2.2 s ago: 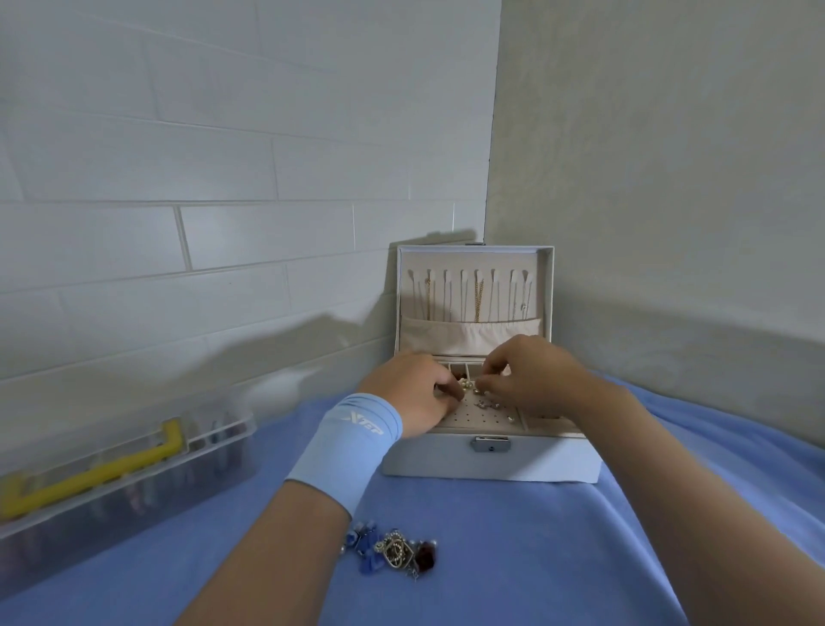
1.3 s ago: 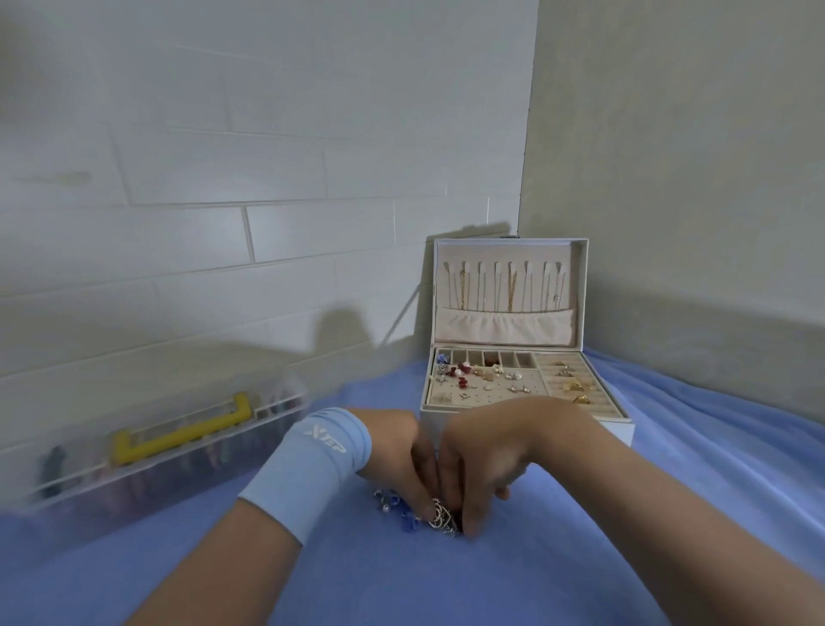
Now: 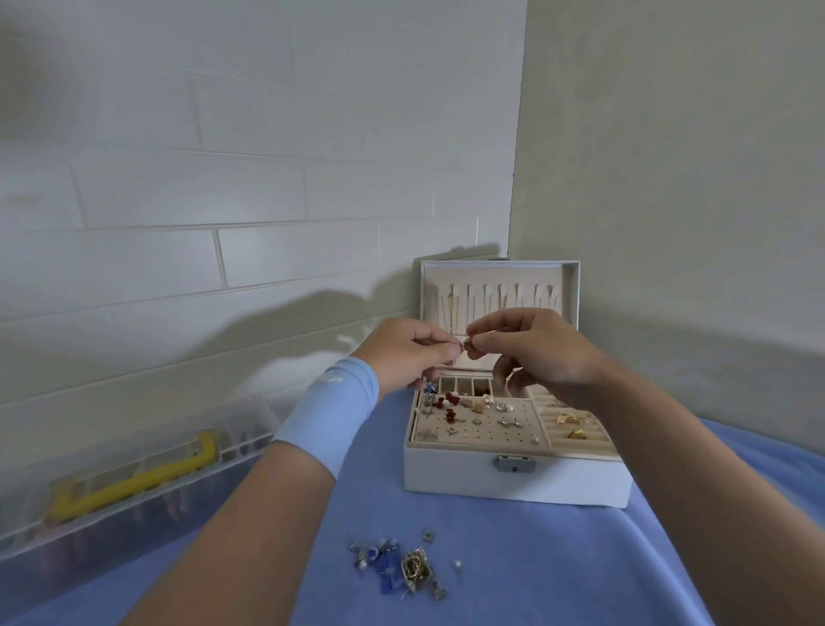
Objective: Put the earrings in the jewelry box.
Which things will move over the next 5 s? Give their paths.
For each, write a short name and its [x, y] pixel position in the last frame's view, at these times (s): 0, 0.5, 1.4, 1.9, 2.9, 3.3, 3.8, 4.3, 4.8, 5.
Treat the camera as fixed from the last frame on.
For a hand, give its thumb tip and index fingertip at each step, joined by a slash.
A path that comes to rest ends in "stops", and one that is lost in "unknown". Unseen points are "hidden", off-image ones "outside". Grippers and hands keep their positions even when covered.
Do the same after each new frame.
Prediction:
dark red flower earring: [468, 345] [493, 353] [489, 376] [487, 388] [480, 388] stops
left hand: [456, 349]/[462, 351] [487, 368]/[493, 367] [468, 379]/[493, 382] [471, 379]/[485, 378] [469, 372]/[481, 375] [469, 386]/[481, 384] [471, 387]/[483, 383] [468, 382]/[484, 380] [433, 418]/[431, 419] [421, 494]/[429, 496]
right hand: [476, 344]/[470, 338] [496, 348]/[493, 345] [500, 362]/[492, 370] [475, 378]/[512, 387] [479, 380]/[505, 376] [473, 369]/[494, 387] [483, 385]/[502, 393] [482, 377]/[481, 389] [447, 419]/[451, 430] [458, 546]/[450, 539]

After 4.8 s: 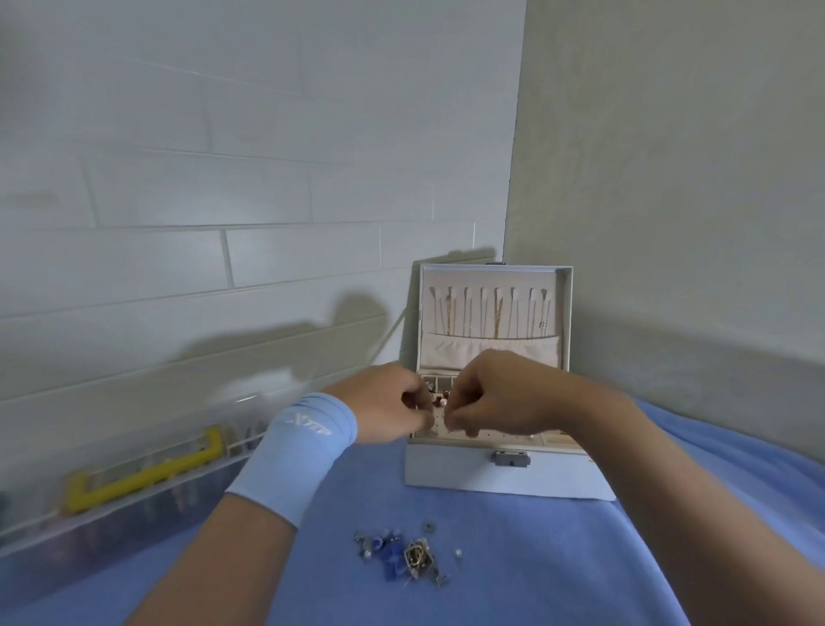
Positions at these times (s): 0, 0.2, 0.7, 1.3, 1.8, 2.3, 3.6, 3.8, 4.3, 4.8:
square silver stud earring: [429, 527] [429, 527] hidden hidden hidden [477, 367] [447, 423] [447, 426] hidden hidden
white pearl stud earring: [458, 554] [458, 554] [459, 531] [521, 411] [511, 428] [516, 436] stops
left hand: [433, 417]/[431, 418] [422, 491]/[429, 492] [426, 517]/[422, 510] [488, 376]/[489, 381] [481, 376]/[483, 373] [480, 352]/[484, 360] [437, 416]/[448, 412] [436, 412]/[449, 412] [444, 428]/[458, 425] [406, 442]/[408, 436]
right hand: [447, 419]/[450, 428] [458, 540]/[450, 533] [459, 530]/[461, 526] [529, 417]/[527, 416] [519, 430]/[510, 428] [478, 370]/[480, 354] [449, 421]/[451, 418] [447, 424]/[453, 431] [468, 409]/[446, 423] [440, 449]/[425, 461]

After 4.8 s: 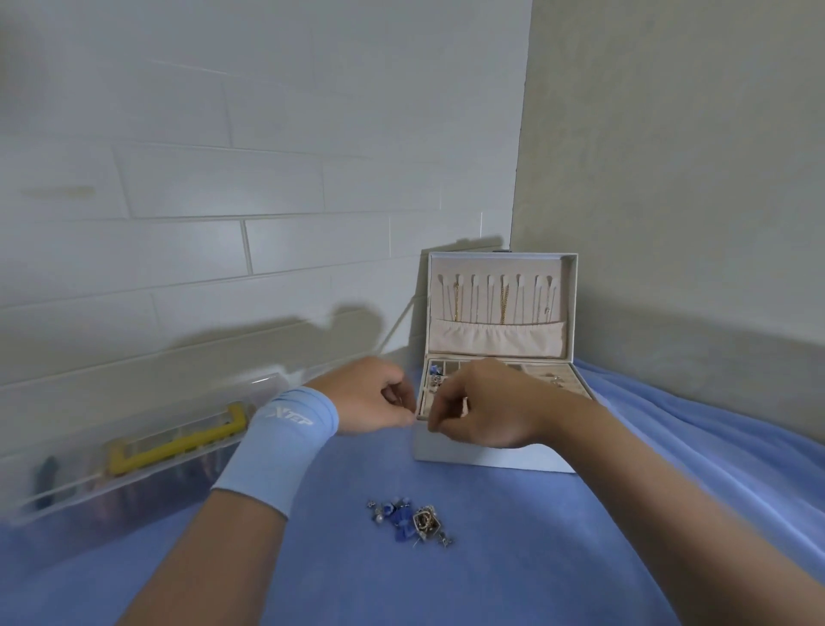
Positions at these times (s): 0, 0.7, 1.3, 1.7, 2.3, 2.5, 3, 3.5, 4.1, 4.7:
small pearl earring: hidden [445, 479] [453, 424] [486, 345] [501, 339] [507, 353] [501, 375] [499, 372] hidden hidden
gold heart outline earring: [425, 521] [428, 519] [430, 516] [434, 392] hidden hidden hidden [489, 346] [484, 318] [491, 366]
left hand: [414, 418]/[417, 412] [425, 514]/[425, 503] [432, 496]/[420, 493] [429, 384]/[423, 389] [489, 335]/[500, 346] [486, 341]/[498, 354] [458, 344]/[489, 341] [483, 346]/[496, 341] [478, 322]/[487, 313] [482, 360]/[493, 362]
right hand: [446, 424]/[432, 435] [450, 489]/[451, 483] [458, 411]/[461, 427] [492, 350]/[483, 350] [505, 340]/[506, 341] [512, 349]/[512, 350] [505, 365]/[503, 366] [502, 361]/[499, 370] [489, 319]/[489, 322] [493, 359]/[502, 368]

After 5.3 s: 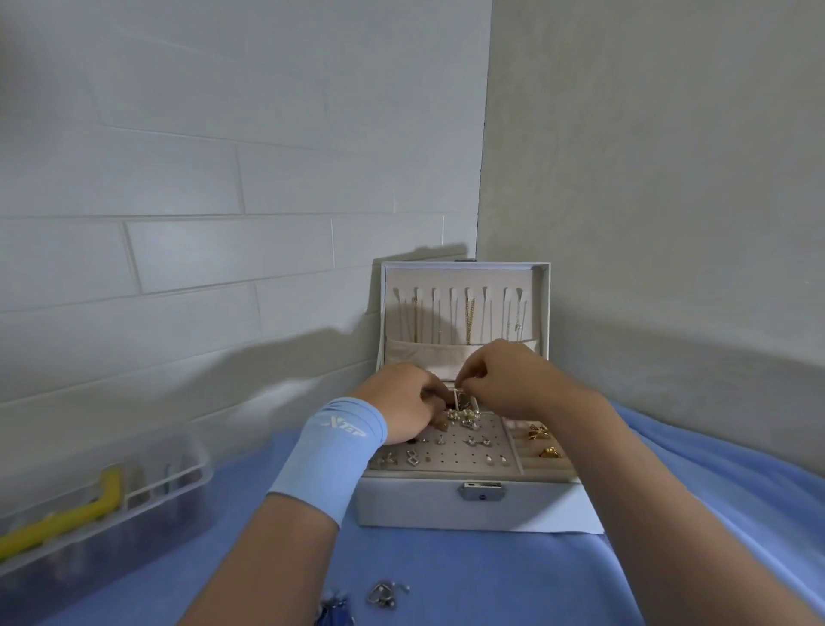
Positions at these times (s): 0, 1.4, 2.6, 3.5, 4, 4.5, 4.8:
gold heart outline earring: [456, 396] [456, 418] hidden hidden hidden hidden hidden
gold openwork earring: [384, 594] [388, 534] [463, 387] hidden hidden hidden hidden
silver star stud earring: outside outside hidden [412, 390] [394, 391] [378, 431] [375, 431]
left hand: [440, 393]/[458, 397] [384, 525]/[374, 549] outside/[426, 624] [410, 385]/[412, 390] [380, 392]/[389, 397] [374, 436]/[378, 428] [370, 434]/[379, 424]
right hand: [469, 380]/[451, 390] [408, 540]/[399, 550] [466, 386]/[473, 389] [417, 409]/[400, 379] [410, 396]/[406, 395] [384, 420]/[383, 422] [383, 432]/[378, 439]

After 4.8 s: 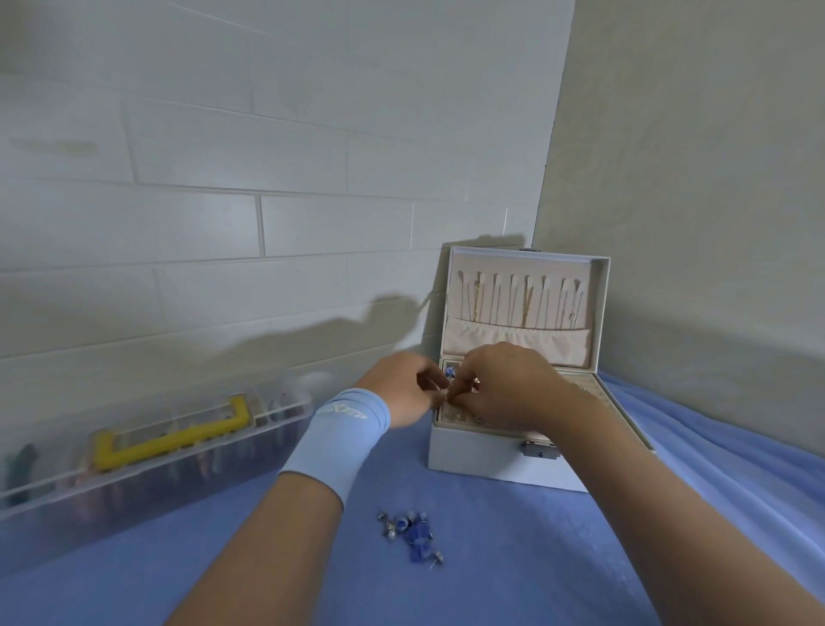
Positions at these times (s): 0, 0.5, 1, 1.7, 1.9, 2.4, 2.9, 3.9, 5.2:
small silver stud earring: [437, 558] [437, 558] [437, 558] [437, 558] [446, 506] [465, 389] [522, 331] [503, 407] hidden
bunch of blue earrings: [416, 536] [416, 536] [415, 537] [450, 525] [449, 522] [447, 513] stops
tiny silver stud earring: [382, 516] [382, 516] hidden hidden hidden hidden hidden hidden [501, 345]
left hand: [440, 394]/[448, 386] [432, 387]/[441, 384] [382, 533]/[398, 518] [373, 499]/[372, 498] [376, 470]/[379, 476] [459, 386]/[462, 399] [511, 333]/[519, 344] [485, 360]/[501, 356] [497, 346]/[502, 338]
right hand: [453, 393]/[446, 399] [466, 382]/[449, 394] [431, 530]/[416, 518] [435, 516]/[416, 515] [434, 558]/[420, 545] [471, 395]/[471, 391] [526, 337]/[526, 331] [503, 401]/[497, 400] [511, 345]/[508, 348]

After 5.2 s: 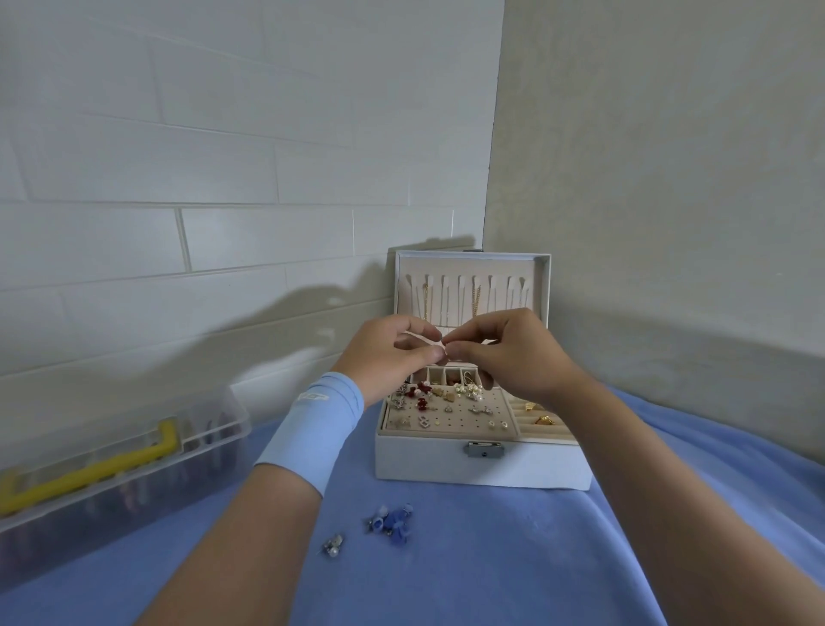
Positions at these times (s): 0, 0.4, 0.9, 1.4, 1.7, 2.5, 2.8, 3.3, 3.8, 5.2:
tiny silver stud earring: [442, 347] [455, 393] [459, 408] [458, 404] hidden hidden hidden hidden hidden hidden
left hand: [437, 349]/[442, 341] [432, 389]/[441, 389] [441, 372]/[437, 379] [443, 385]/[438, 386] [445, 367]/[444, 373] [443, 333]/[448, 338] [440, 344]/[447, 339] [442, 337]/[441, 335] [439, 390]/[444, 390] [390, 424]/[388, 417]
right hand: [449, 347]/[447, 350] [458, 394]/[455, 395] [460, 404]/[456, 405] [461, 399]/[460, 403] [471, 371]/[477, 375] [459, 405]/[459, 405] [456, 415]/[455, 412] [444, 352]/[445, 340] [448, 405]/[450, 402] [406, 409]/[406, 412]

